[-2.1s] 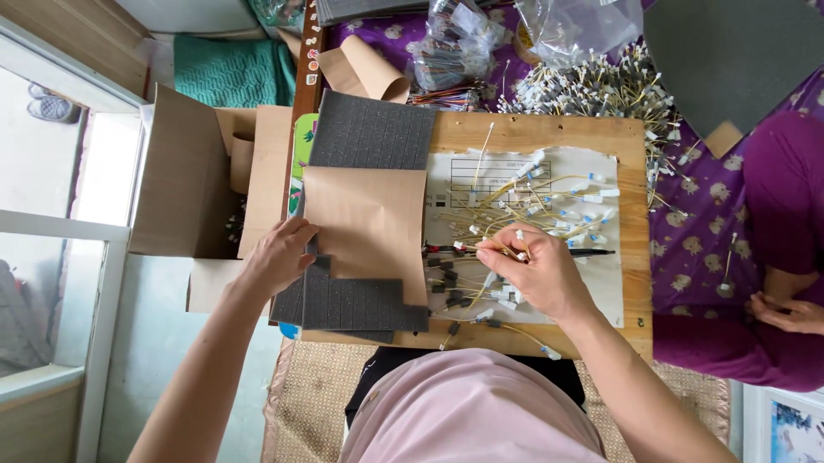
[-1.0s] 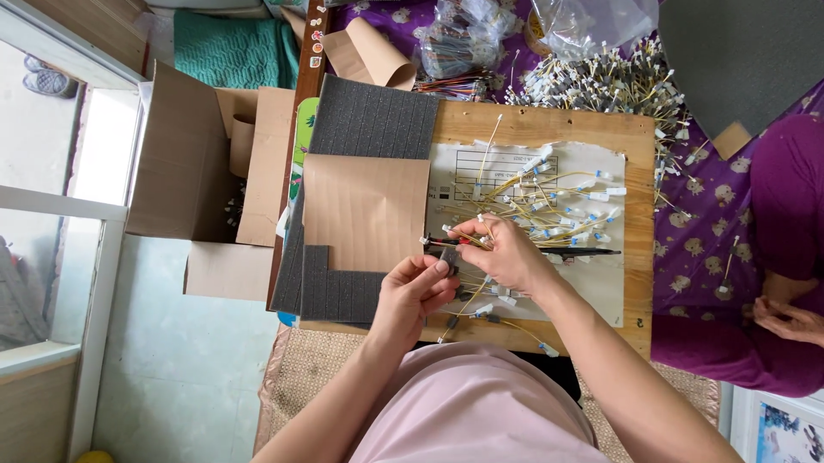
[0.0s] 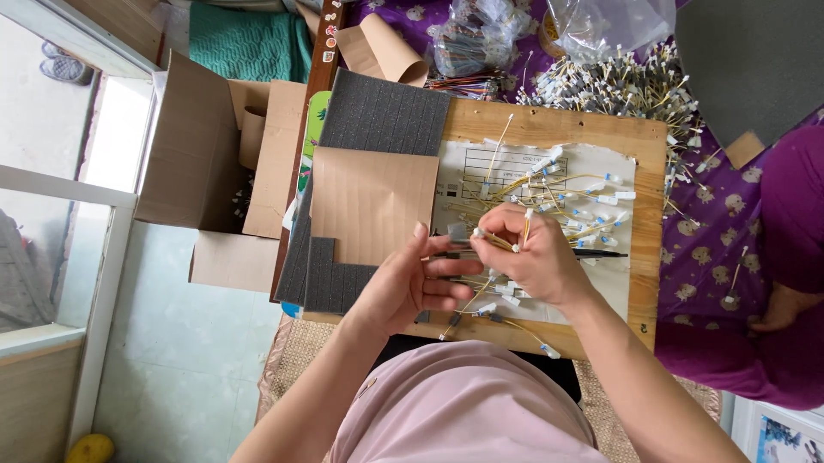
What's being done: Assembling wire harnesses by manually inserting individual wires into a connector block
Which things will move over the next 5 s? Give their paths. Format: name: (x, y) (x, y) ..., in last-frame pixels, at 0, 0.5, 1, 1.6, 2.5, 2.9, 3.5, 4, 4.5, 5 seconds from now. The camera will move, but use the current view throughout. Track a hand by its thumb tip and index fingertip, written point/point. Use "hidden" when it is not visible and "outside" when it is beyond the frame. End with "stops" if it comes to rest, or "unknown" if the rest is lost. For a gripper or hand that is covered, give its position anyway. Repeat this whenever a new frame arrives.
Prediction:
small bunch of yellow wires with white connectors: (502, 242) (503, 247) (500, 249) (504, 235) (480, 239) (482, 234) (488, 233) (495, 245) (499, 257) (501, 247)
small gray foam strip: (457, 235) (457, 244) (457, 259) hidden hidden hidden hidden hidden hidden hidden
small gray foam strip: (330, 251) (330, 251) (330, 251) (330, 251) (356, 248) (451, 251) (454, 243) (459, 261) (460, 252) (455, 259)
left hand: (421, 227)/(463, 247) (455, 247)/(457, 231) (462, 277)/(458, 217) (394, 262)/(403, 244) (361, 256)/(350, 254) (448, 256)/(444, 260) (445, 244)/(446, 260) (457, 267)/(459, 244) (436, 243)/(448, 218) (455, 279)/(452, 217)
right hand: (475, 246)/(479, 248) (473, 256)/(474, 254) (468, 262)/(471, 263) (501, 228)/(484, 221) (463, 247)/(460, 239) (466, 248)/(466, 239) (471, 238)/(471, 236) (471, 256)/(475, 259) stops

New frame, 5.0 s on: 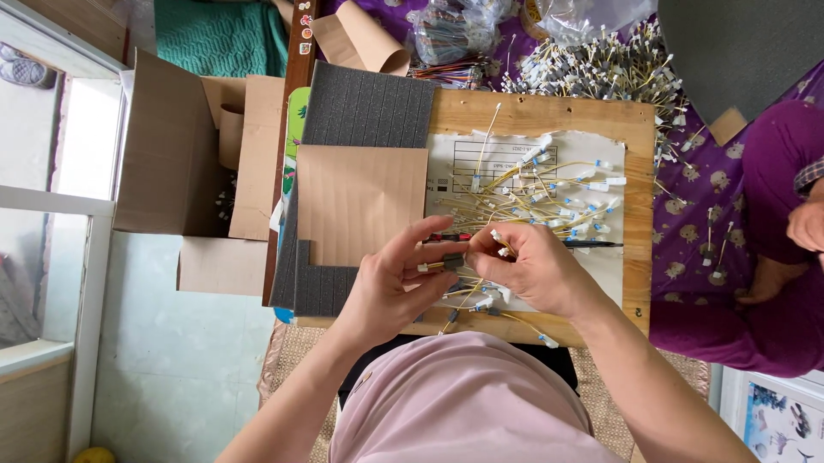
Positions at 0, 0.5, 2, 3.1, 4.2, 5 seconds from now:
small bunch of yellow wires with white connectors: (500, 246) (526, 235) (475, 243) (481, 239) (496, 258) (480, 258)
small gray foam strip: (304, 252) (304, 252) (289, 259) (451, 250) (456, 256) hidden
left hand: (454, 283)/(449, 219) (459, 274)/(460, 252) (312, 277)/(281, 258) (447, 246)/(448, 263) (447, 272)/(437, 214) (474, 277)/(461, 249)
right hand: (468, 257)/(470, 263) (513, 224)/(499, 218) (462, 248)/(460, 236) (470, 243)/(461, 239) (469, 263)/(469, 265) (480, 264)/(459, 229)

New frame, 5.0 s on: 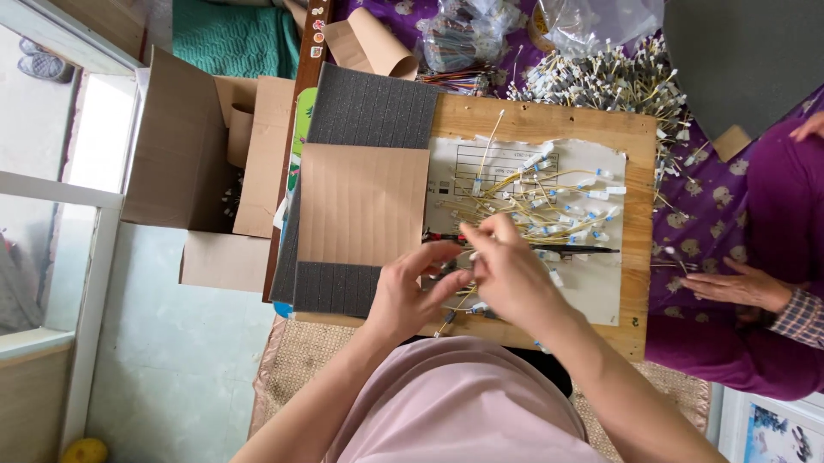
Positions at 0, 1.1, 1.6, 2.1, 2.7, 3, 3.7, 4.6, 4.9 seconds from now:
small bunch of yellow wires with white connectors: (479, 260) (467, 242) (464, 242) (464, 243) (464, 242) (468, 250) (477, 263) hidden hidden
small gray foam strip: hidden (386, 280) (380, 280) (447, 248) (449, 249) (447, 237) (457, 260) hidden hidden
left hand: (471, 276)/(461, 249) (379, 300)/(394, 269) (379, 297)/(377, 287) (441, 258)/(436, 254) (445, 243)/(442, 252) (408, 232)/(448, 247) (431, 246)/(440, 217) (411, 256)/(416, 251) (391, 261)/(394, 255)
right hand: (479, 265)/(460, 230) (455, 246)/(451, 235) (463, 256)/(458, 242) (466, 252)/(452, 240) (466, 252)/(449, 238) (467, 253)/(463, 256) (471, 269)/(469, 271) (535, 196)/(488, 176) (485, 166)/(492, 170)

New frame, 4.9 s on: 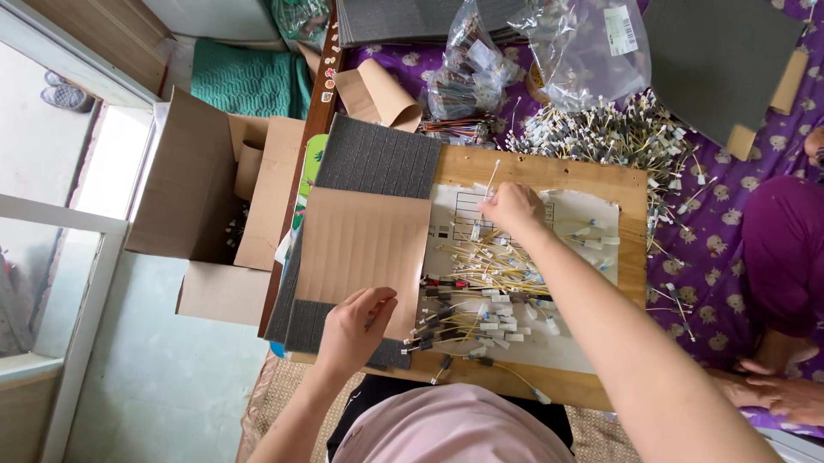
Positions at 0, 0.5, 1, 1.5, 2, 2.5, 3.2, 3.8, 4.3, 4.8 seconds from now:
single yellow wire with white connectors: (489, 189) (493, 180) (453, 285) (456, 286) (458, 285) (458, 283) (462, 282) (464, 306) (471, 316) (474, 310)
small gray foam strip: hidden (368, 323) (363, 325) (435, 309) (447, 294) (446, 296) (452, 290) (451, 300) (461, 314) hidden
left hand: (391, 304)/(394, 297) (367, 335)/(379, 309) (375, 347)/(359, 327) (428, 315)/(424, 310) (446, 294)/(442, 301) (447, 296)/(443, 307) (437, 298)/(451, 328) (451, 306)/(447, 281) (457, 335)/(447, 260) (456, 326)/(452, 296)
right hand: (484, 210)/(491, 214) (495, 191)/(484, 169) (461, 282)/(457, 283) (462, 294)/(458, 279) (466, 296)/(459, 287) (468, 292)/(459, 286) (467, 285)/(468, 290) (471, 310)/(465, 313) (473, 318)/(474, 322) (490, 312)/(479, 310)

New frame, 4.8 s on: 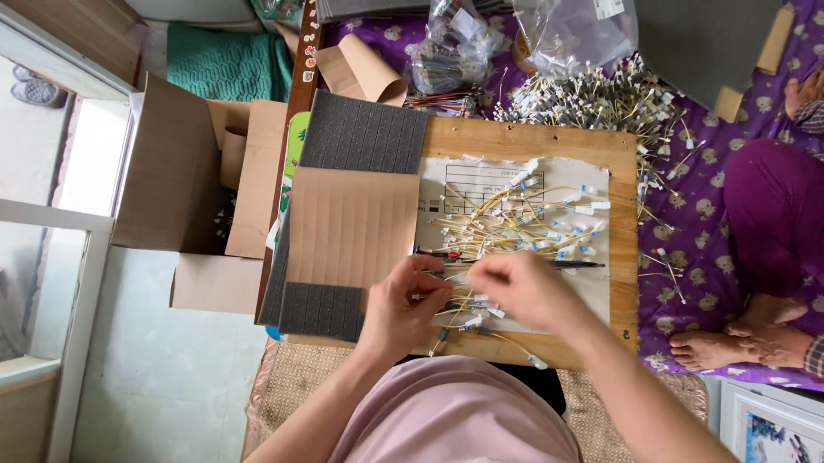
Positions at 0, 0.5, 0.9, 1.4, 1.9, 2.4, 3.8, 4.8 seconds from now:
large bunch of yellow wires with white connectors: (502, 197) (506, 195) (501, 185) (546, 134) (531, 176) (461, 274) (468, 248) (463, 245)
small gray foam strip: hidden hidden hidden hidden (353, 300) hidden (357, 299) (379, 227)
left hand: (448, 294)/(442, 265) (414, 286)/(418, 270) (396, 279)/(399, 269) (397, 271)/(399, 266) (415, 201)/(464, 197) (453, 240)/(488, 217) (355, 313)/(358, 296) (395, 242)/(366, 231)
right hand: (480, 277)/(469, 276) (491, 229)/(490, 211) (494, 203)/(490, 199) (543, 105)/(521, 130) (534, 144)/(505, 110) (421, 286)/(422, 304) (441, 257)/(440, 249) (438, 257)/(440, 248)

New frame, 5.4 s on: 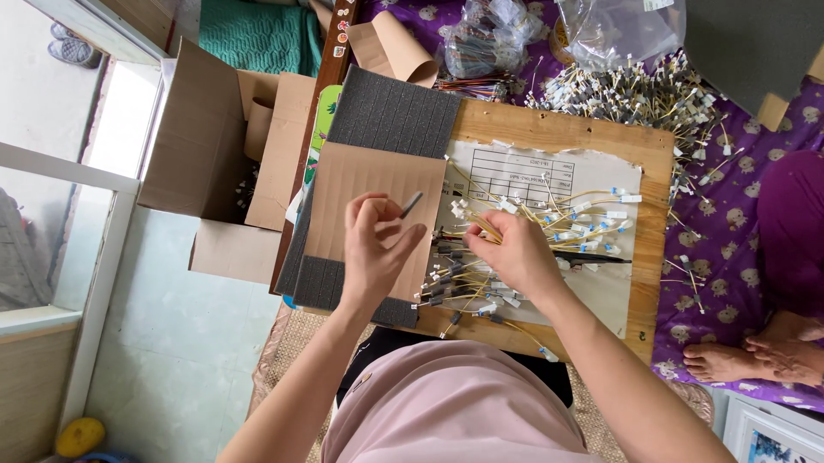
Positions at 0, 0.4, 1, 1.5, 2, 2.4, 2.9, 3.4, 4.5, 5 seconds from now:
large bunch of yellow wires with white connectors: (489, 229) (490, 231) (493, 233) (514, 236) (515, 245) (511, 247) (506, 240) (521, 227) (487, 230) (488, 231)
small gray foam strip: (411, 205) (452, 258) (461, 251) (469, 234) (465, 245) (468, 264) hidden hidden hidden hidden
small gray foam strip: hidden (359, 278) (359, 278) (359, 278) (359, 278) (359, 278) (359, 278) (359, 278) (359, 276) (456, 250)
left hand: (427, 225)/(397, 217) (451, 263)/(442, 255) (462, 241)/(456, 253) (422, 221)/(471, 236) (449, 239)/(461, 228) (476, 284)/(472, 213) (475, 268)/(483, 255) (453, 280)/(455, 260) (370, 294)/(353, 279) (455, 250)/(448, 256)
right hand: (467, 243)/(473, 244) (476, 246)/(473, 238) (475, 249)/(472, 237) (486, 252)/(487, 252) (484, 259)/(484, 257) (478, 268)/(483, 268) (488, 248)/(481, 252) (503, 229)/(495, 220) (465, 250)/(469, 240) (465, 247)/(467, 240)

